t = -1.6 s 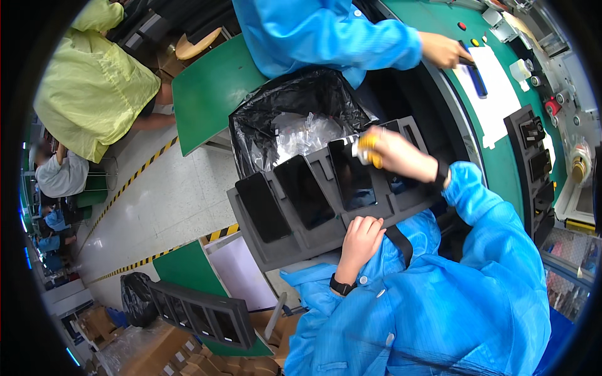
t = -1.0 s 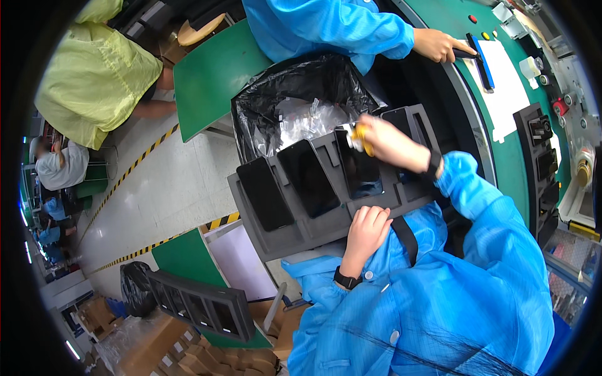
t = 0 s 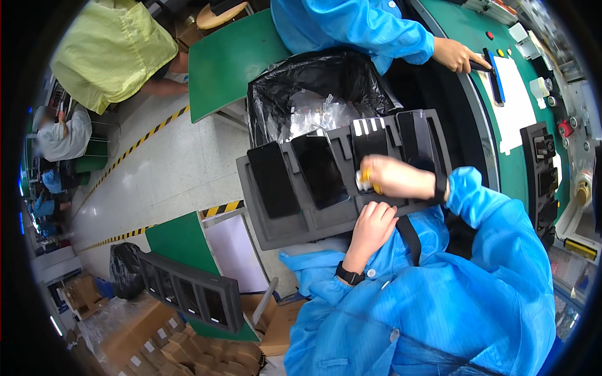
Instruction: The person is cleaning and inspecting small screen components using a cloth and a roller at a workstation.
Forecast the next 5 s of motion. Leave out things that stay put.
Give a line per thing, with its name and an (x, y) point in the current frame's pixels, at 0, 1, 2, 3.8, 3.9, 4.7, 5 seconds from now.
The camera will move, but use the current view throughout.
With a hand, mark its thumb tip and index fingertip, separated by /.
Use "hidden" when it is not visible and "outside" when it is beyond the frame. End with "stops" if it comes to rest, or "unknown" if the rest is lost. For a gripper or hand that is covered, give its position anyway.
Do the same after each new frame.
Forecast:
white cleaning cloth: (362, 180) (383, 135) (316, 117) (314, 206) (318, 211) (274, 183) (264, 185)
left hand: (396, 221)/(395, 212) (394, 221)/(392, 213) (378, 223)/(372, 224) (375, 226)/(378, 216) (375, 226)/(379, 216) (379, 225)/(382, 216) (382, 225)/(385, 216)
right hand: (372, 180)/(366, 179) (393, 138)/(384, 132) (327, 121)/(316, 117) (324, 196)/(318, 191) (329, 206)/(323, 201) (291, 185)/(274, 180) (280, 187)/(269, 184)

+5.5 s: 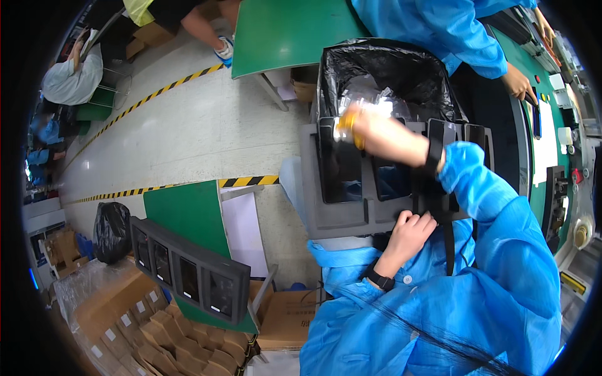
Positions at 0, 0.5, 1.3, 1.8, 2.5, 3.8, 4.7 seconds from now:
white cleaning cloth: (340, 130) (350, 111) (349, 132) (349, 112) (333, 139) (501, 175) hidden
gray foam tray of bare screens: (403, 179) (399, 179) (398, 180) (399, 179) (402, 177) (400, 171) (521, 234)
left hand: (426, 229)/(431, 221) (423, 228)/(429, 220) (423, 228)/(428, 221) (423, 227)/(428, 220) (423, 227)/(428, 218) (299, 209)/(282, 195) (502, 145)/(503, 130)
right hand: (357, 137)/(345, 130) (363, 122)/(353, 115) (360, 141)/(350, 130) (357, 123)/(354, 114) (345, 144)/(341, 137) (504, 164)/(496, 158) (499, 304)/(505, 294)

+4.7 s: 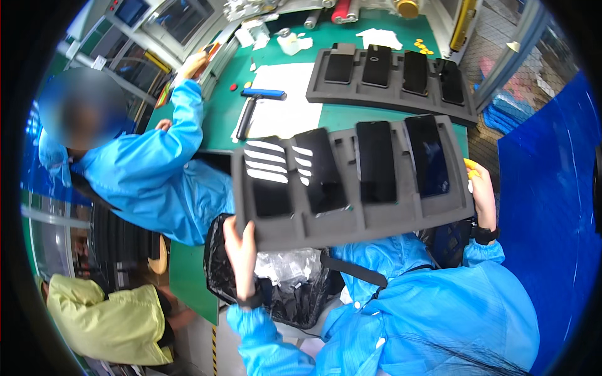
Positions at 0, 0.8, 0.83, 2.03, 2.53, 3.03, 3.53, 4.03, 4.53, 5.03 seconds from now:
white cleaning cloth: hidden (489, 165) (486, 167) (301, 338) (311, 339) hidden hidden hidden hidden hidden
gray foam tray of bare screens: (353, 183) (378, 149) (369, 152) hidden hidden hidden (371, 94) stops
gray foam tray with wide slots: outside outside outside outside (324, 372) outside outside (276, 316) (274, 291) (276, 293)
black phone screen: hidden hidden hidden outside outside outside outside (261, 366) (261, 344) (259, 341)
black phone screen: hidden hidden hidden outside outside outside outside (261, 343) (259, 318) (258, 319)
black phone screen: hidden hidden hidden outside (322, 366) outside outside (275, 301) (276, 276) (285, 271)
black phone screen: hidden hidden hidden outside (318, 342) (284, 364) (286, 366) (276, 258) (279, 237) (291, 236)
clear protective film: hidden hidden hidden outside outside outside outside (262, 366) (261, 344) (259, 341)
clear protective film: hidden hidden hidden outside outside outside outside (261, 343) (260, 318) (258, 319)
clear protective film: hidden hidden hidden outside (322, 365) outside outside (277, 300) (278, 275) (286, 271)
left hand: (250, 226)/(241, 219) (275, 155)/(269, 159) (278, 156)/(270, 160) outside/(343, 370) outside outside outside outside/(273, 375) (266, 357)/(261, 356) (268, 264)/(256, 260)
right hand: (465, 173)/(457, 160) (482, 154)/(478, 139) (479, 156)/(474, 142) (298, 340)/(295, 342) (295, 343)/(305, 345) (280, 359)/(286, 347) (267, 370)/(276, 350) (285, 240)/(291, 236) (298, 211)/(303, 192) (276, 226)/(268, 219)

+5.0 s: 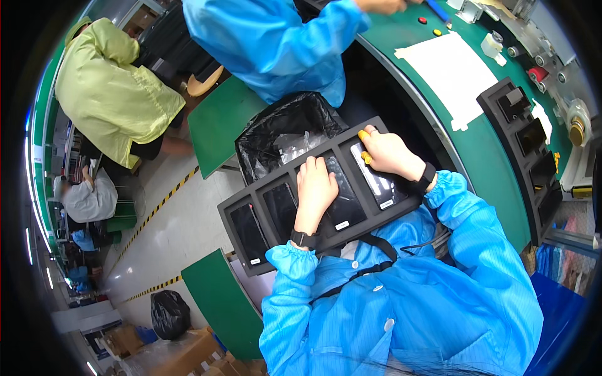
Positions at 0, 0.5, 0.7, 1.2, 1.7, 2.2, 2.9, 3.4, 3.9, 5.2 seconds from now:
black phone screen: (249, 234) (249, 234) (249, 234) (252, 234) (248, 223) (246, 216) stops
black phone screen: (284, 212) (284, 212) (278, 219) (285, 216) (270, 203) (280, 198) stops
black phone screen: (340, 195) (323, 171) (325, 173) (319, 169) stops
black phone screen: (380, 173) (369, 159) (367, 154) stops
clear protective film: (249, 234) (249, 234) (249, 234) (251, 234) (245, 224) (252, 260) hidden hidden hidden hidden
clear protective film: (284, 212) (284, 212) (278, 219) (283, 217) (271, 203) (255, 199) (266, 208) hidden hidden hidden
clear protective film: (340, 195) (323, 171) (325, 173) (319, 171) (319, 171) (319, 171) (319, 171) (319, 167) (363, 179) hidden
left hand: (329, 173)/(321, 160) (290, 164)/(286, 158) (286, 194)/(281, 185) (251, 212)/(249, 204) (245, 197)/(238, 185) (279, 268)/(270, 264) (311, 236)/(304, 232) (351, 209)/(342, 191) (375, 232)/(378, 220) (357, 180)/(354, 162)
right hand: (368, 152)/(366, 139) (353, 135)/(346, 117) (319, 169)/(309, 153) (293, 199)/(289, 189) (262, 180)/(259, 170) (255, 264)/(254, 258) (284, 203)/(285, 196) (326, 140)/(330, 132) (377, 156)/(378, 150) (410, 169)/(384, 142)

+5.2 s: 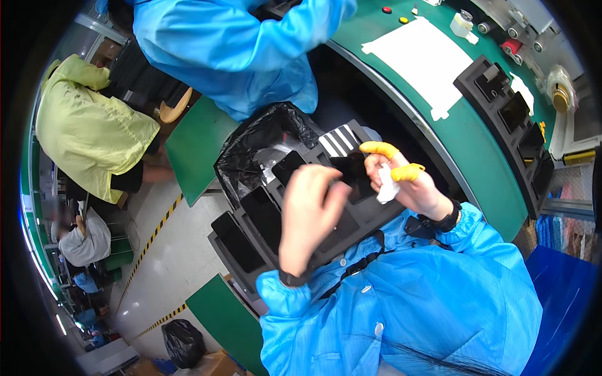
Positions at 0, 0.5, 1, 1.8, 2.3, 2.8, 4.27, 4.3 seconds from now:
white cleaning cloth: (387, 184) (359, 205) (363, 215) (348, 213) (362, 218) (356, 219) (347, 226) (347, 228)
left hand: (341, 191)/(334, 174) (349, 215)/(345, 203) (344, 221)/(328, 200) (319, 216)/(316, 204) (365, 232)/(353, 221) (347, 224)/(335, 214) (326, 225)/(326, 223) (321, 221)/(322, 220)
right hand: (394, 173)/(363, 148) (369, 220)/(359, 185) (370, 212)/(363, 198) (380, 192)/(362, 187) (360, 208)/(348, 205) (364, 206)/(348, 206) (358, 226)/(360, 219) (358, 226)/(361, 219)

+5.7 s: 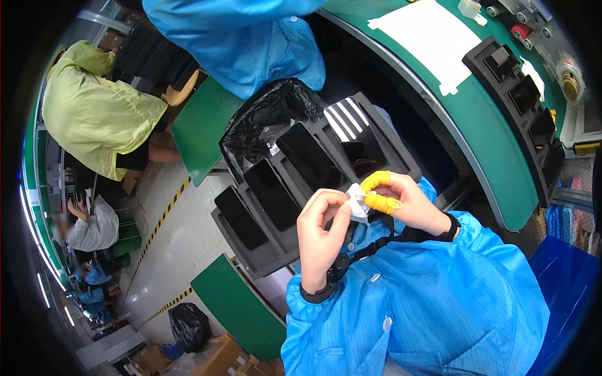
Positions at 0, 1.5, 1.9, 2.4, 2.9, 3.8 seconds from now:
white cleaning cloth: (357, 203) (340, 184) (343, 188) (333, 173) (315, 164) (322, 175)
left hand: (345, 206)/(346, 205) (317, 193)/(305, 176) (321, 191)/(313, 177) (306, 184)/(304, 178) (288, 173)/(287, 171) (322, 211)/(321, 208)
right hand: (365, 204)/(359, 191) (361, 187)/(355, 151) (361, 197)/(355, 164) (345, 167)/(332, 147) (324, 156)/(320, 151) (361, 184)/(354, 182)

